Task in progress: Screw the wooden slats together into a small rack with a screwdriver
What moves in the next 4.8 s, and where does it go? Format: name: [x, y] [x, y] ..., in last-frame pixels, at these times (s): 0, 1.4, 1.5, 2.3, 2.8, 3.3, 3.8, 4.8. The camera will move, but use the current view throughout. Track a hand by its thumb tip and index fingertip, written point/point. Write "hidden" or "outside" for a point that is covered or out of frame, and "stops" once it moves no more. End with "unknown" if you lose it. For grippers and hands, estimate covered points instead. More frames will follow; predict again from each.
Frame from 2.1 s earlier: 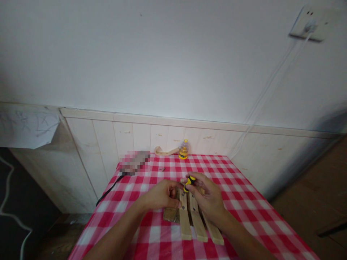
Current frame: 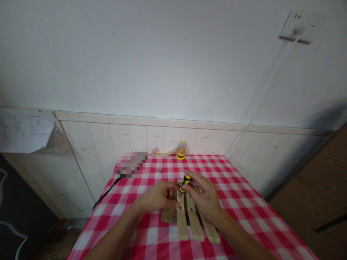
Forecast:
yellow and black screwdriver: [185, 183] [185, 183] [185, 183] [186, 184] [186, 186] [186, 193] [184, 196] [186, 196]
right hand: [185, 184]/[184, 172] [185, 183]/[185, 171] [185, 183]/[185, 171] [186, 183]/[185, 173] [188, 186]/[186, 176] [187, 192]/[184, 179] [185, 197]/[179, 187] [190, 197]/[185, 186]

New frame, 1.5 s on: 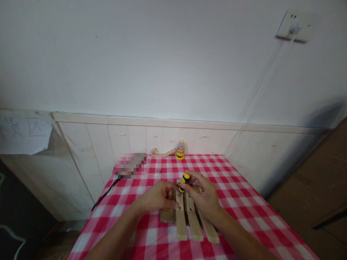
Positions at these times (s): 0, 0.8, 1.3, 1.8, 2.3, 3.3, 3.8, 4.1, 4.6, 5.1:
yellow and black screwdriver: [184, 183] [185, 183] [184, 186] [185, 193] [183, 196] [185, 196] [186, 196] [184, 196] [183, 196] [185, 194]
right hand: [184, 183]/[184, 171] [185, 183]/[183, 173] [187, 186]/[184, 176] [186, 192]/[183, 179] [184, 197]/[178, 187] [189, 197]/[184, 186] [185, 196]/[186, 186] [184, 195]/[182, 185] [184, 195]/[178, 186] [181, 195]/[181, 183]

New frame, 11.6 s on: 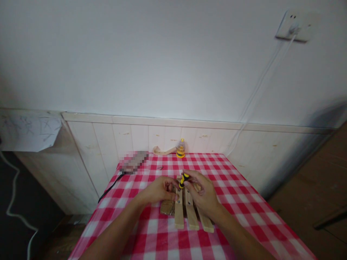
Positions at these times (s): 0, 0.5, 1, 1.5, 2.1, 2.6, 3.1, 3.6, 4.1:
yellow and black screwdriver: [183, 181] [187, 180] [182, 187] stops
right hand: [187, 181]/[182, 171] [188, 180]/[188, 168] [184, 185]/[180, 174] [181, 187]/[180, 177] [182, 187]/[177, 178] [183, 186]/[179, 177] [181, 188]/[179, 177] [180, 188]/[181, 178] [178, 190]/[180, 180]

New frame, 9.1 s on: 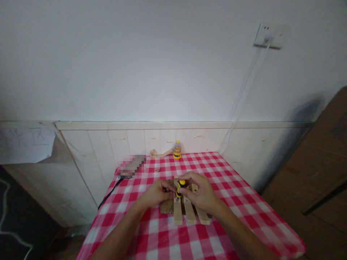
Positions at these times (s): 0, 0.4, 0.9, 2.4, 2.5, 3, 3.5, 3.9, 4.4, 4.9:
left hand: [178, 196]/[179, 194] [176, 191]/[175, 192] [174, 184]/[172, 173] [175, 184]/[174, 183] [175, 186]/[173, 182] [175, 197]/[173, 180] [176, 196]/[174, 180] [175, 196]/[174, 177] [178, 185]/[177, 182] [177, 186]/[177, 182]
right hand: [180, 188]/[178, 181] [177, 186]/[179, 180] [181, 182]/[172, 177] [183, 185]/[176, 180] [185, 186]/[178, 179] [183, 187]/[175, 179] [181, 186]/[177, 179] [180, 184]/[177, 178] [182, 188]/[172, 180] [180, 187]/[175, 181]

